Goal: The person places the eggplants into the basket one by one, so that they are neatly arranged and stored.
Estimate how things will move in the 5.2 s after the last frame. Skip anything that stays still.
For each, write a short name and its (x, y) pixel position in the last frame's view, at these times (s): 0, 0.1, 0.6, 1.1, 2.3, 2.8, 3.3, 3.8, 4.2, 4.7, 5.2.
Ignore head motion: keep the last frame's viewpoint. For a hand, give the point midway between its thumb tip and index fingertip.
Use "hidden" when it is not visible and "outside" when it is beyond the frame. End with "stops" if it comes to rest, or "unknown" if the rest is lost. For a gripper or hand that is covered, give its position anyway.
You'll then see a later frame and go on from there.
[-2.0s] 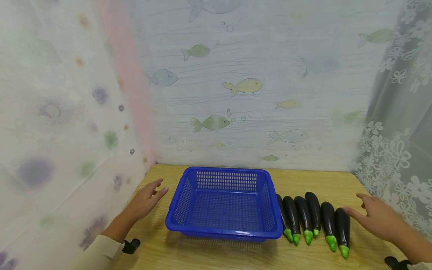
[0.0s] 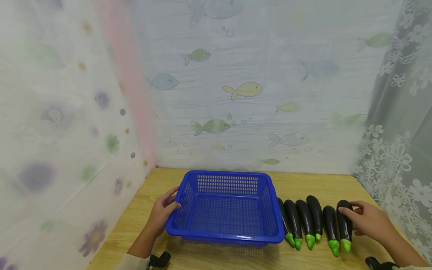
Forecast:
dark purple eggplant with green stem: (345, 224) (343, 221) (330, 211) (315, 204) (276, 197) (260, 197) (244, 197) (233, 198) (224, 200) (218, 203) (207, 207)
left hand: (178, 195) (178, 195) (178, 195) (179, 195) (181, 189) stops
right hand: (343, 204) (341, 202) (327, 192) (312, 185) (273, 179) (257, 180) (241, 181) (232, 182) (224, 184) (217, 190) (209, 194)

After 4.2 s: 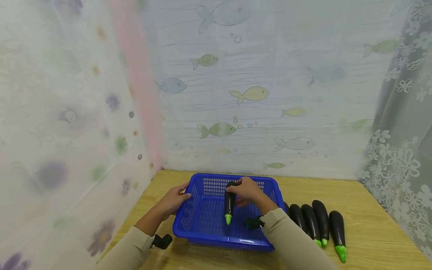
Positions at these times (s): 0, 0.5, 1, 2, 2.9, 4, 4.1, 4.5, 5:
dark purple eggplant with green stem: (229, 202) (223, 205) (213, 209) (206, 212) (203, 212) stops
right hand: (230, 187) (223, 193) (214, 197) (207, 201) (206, 202) (208, 190) (211, 188) (223, 185) (239, 184)

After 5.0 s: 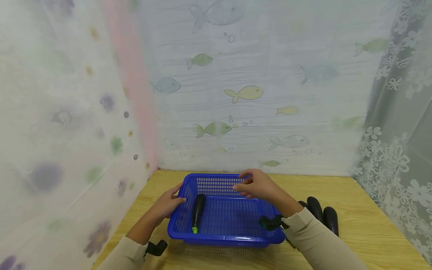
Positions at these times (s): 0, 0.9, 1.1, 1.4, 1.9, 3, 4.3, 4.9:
right hand: (234, 183) (262, 188) (270, 190) (282, 193) (306, 198) (330, 207) (330, 215) (332, 213)

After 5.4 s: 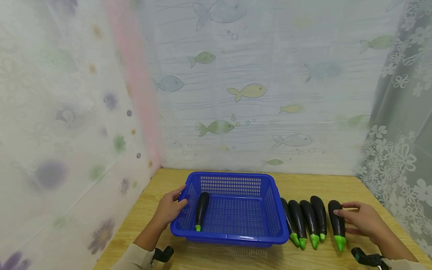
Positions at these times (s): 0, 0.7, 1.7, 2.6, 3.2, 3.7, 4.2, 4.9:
dark purple eggplant with green stem: (337, 224) (330, 215) (318, 207) (303, 201) (290, 199) (279, 198) (268, 197) (256, 196)
right hand: (336, 208) (330, 197) (317, 188) (302, 182) (289, 181) (277, 180) (265, 180) (253, 180)

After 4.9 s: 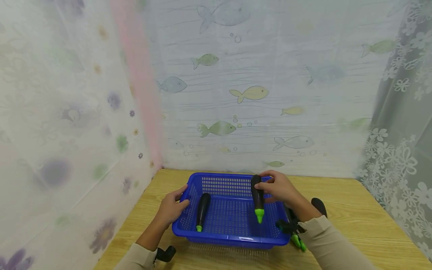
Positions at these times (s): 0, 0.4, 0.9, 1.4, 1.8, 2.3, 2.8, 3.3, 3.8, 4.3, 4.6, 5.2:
dark purple eggplant with green stem: (258, 197) (249, 198) (239, 200) (233, 201) (229, 204) (224, 208) (218, 210) (215, 211) stops
right hand: (254, 181) (247, 182) (236, 183) (230, 186) (226, 189) (221, 192) (217, 197) (215, 197) (213, 200) (213, 199) (213, 200) (214, 193)

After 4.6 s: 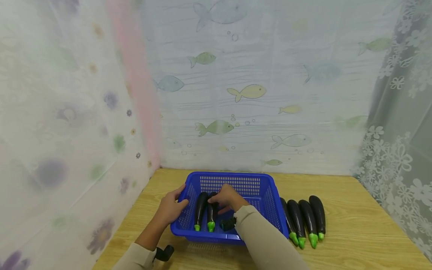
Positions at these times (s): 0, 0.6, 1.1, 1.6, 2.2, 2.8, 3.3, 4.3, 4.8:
left hand: (185, 191) (185, 191) (185, 192) (185, 191) (185, 195) (194, 204) (197, 209) (194, 207) (194, 207)
right hand: (211, 199) (212, 192) (217, 190) (226, 187) (239, 184) (260, 181) (283, 181) (315, 188) (319, 198)

